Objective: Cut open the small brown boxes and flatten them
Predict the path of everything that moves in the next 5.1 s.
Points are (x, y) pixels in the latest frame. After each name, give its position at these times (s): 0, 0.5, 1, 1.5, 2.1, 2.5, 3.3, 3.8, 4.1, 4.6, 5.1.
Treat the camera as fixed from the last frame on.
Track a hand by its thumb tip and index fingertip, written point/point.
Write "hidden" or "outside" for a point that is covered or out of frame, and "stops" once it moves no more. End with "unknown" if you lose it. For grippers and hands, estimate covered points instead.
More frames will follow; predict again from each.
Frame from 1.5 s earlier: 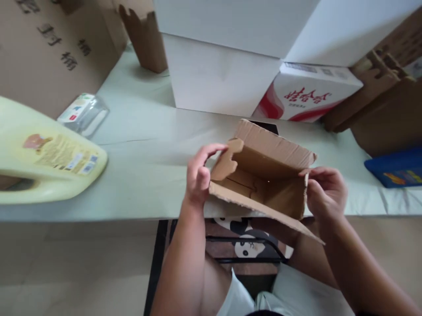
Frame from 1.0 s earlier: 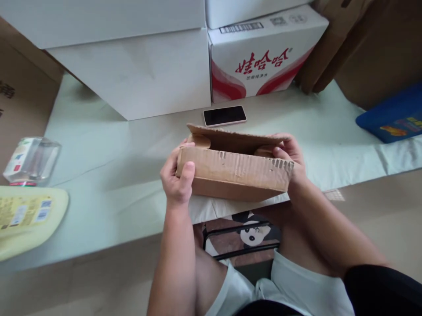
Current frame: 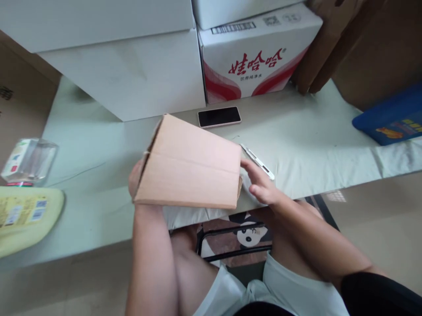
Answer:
small brown cardboard box: (190, 165) (199, 137) (210, 170) (203, 170) (203, 169) (203, 167) (201, 166) stops
left hand: (142, 154)/(153, 155) (169, 164)/(196, 167) (150, 159)/(168, 152) (184, 168)/(176, 151) (206, 201)/(213, 186) (214, 205)/(220, 188) (205, 208)/(217, 197) (208, 208)/(216, 194) (207, 211)/(222, 187) (206, 211)/(221, 191) (208, 207)/(221, 190)
right hand: (249, 189)/(231, 159) (244, 190)/(239, 155) (249, 200)/(238, 179) (240, 203)/(234, 180) (243, 198)/(236, 172) (245, 199)/(236, 171) (238, 200)/(225, 193) (235, 202)/(225, 196) (235, 202)/(226, 197) (237, 207)/(223, 194) (237, 205)/(224, 193)

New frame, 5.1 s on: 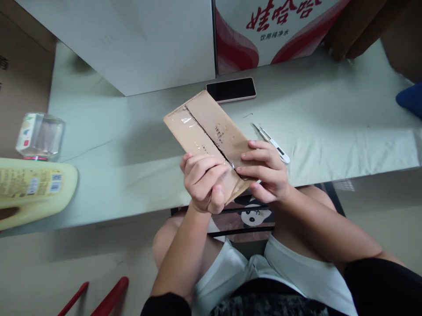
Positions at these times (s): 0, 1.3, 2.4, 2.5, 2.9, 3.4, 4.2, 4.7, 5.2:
small brown cardboard box: (210, 140) (211, 143) (216, 144) (216, 145) (218, 138) stops
white utility knife: (272, 143) (272, 143) (303, 138) (310, 163) (318, 203) (304, 217) (285, 205) (288, 202) (318, 198)
left hand: (218, 188)/(232, 171) (220, 187)/(235, 166) (219, 182)/(233, 168) (219, 183)/(233, 168) (223, 177)/(236, 166) (224, 177)/(237, 163) (223, 177)/(235, 164) (224, 176)/(236, 164) (223, 173)/(223, 154)
right hand: (249, 188)/(235, 174) (259, 184)/(245, 164) (300, 160)/(297, 161) (332, 178)/(310, 175) (310, 231)/(293, 218) (276, 200)/(264, 202) (265, 191)/(255, 194) (265, 188)/(256, 188) (290, 186)/(280, 188)

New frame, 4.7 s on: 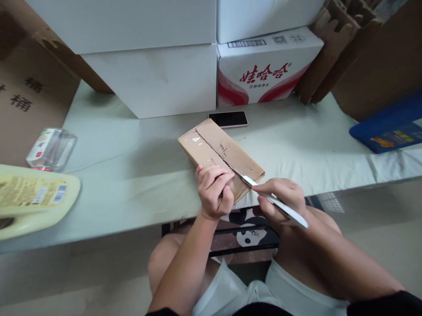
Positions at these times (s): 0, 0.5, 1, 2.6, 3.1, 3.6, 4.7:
small brown cardboard box: (221, 156) (222, 154) (221, 156) (220, 147) (230, 150) (223, 168) (222, 151)
white utility knife: (274, 200) (294, 195) (270, 156) (300, 149) stops
left hand: (226, 186)/(235, 176) (225, 183)/(227, 167) (225, 182)/(232, 173) (178, 162)/(187, 162) (191, 164)/(198, 163) (188, 169)/(193, 167) (160, 157)/(165, 152)
right hand: (259, 195)/(252, 194) (276, 191)/(270, 193) (264, 165)/(267, 148) (236, 175)/(243, 164) (266, 152)/(261, 160) (276, 159)/(270, 169) (266, 185)/(268, 191)

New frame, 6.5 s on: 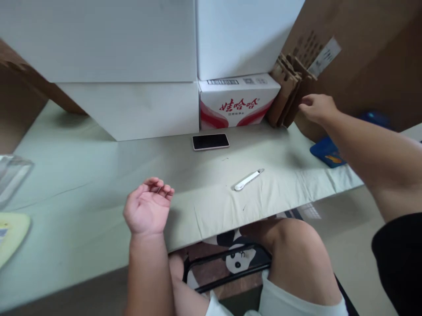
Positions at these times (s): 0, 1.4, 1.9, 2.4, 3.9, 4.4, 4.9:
small brown cardboard box: (63, 97) (42, 84) (90, 184) (215, 173) (198, 162) (226, 154) (211, 182)
left hand: (142, 186)/(152, 183) (42, 209)/(59, 202) (13, 236)/(8, 228) (166, 181)/(168, 167) (158, 165)/(162, 162) (199, 175)/(209, 185) (175, 174)/(162, 153)

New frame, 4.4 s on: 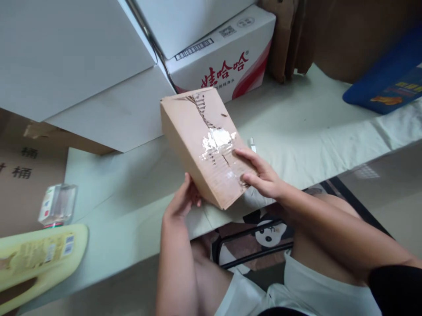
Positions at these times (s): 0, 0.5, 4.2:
small brown cardboard box: (206, 145) (196, 180) (193, 167)
left hand: (188, 173)/(207, 177) (160, 179)/(147, 159) unknown
right hand: (243, 179)/(231, 153) (232, 185)/(226, 177) (235, 190)/(226, 168)

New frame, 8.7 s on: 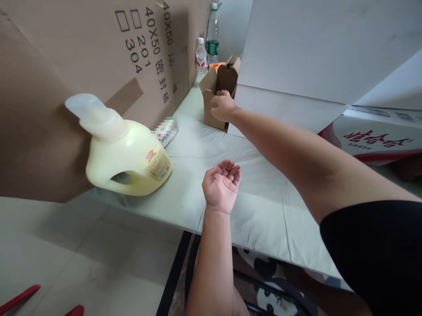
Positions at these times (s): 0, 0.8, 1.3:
small brown cardboard box: (219, 95) (265, 178) (302, 188)
left hand: (216, 166)/(225, 163) (202, 170)/(202, 162) (262, 172)/(255, 162)
right hand: (207, 109)/(208, 109) (325, 181)/(324, 201) unknown

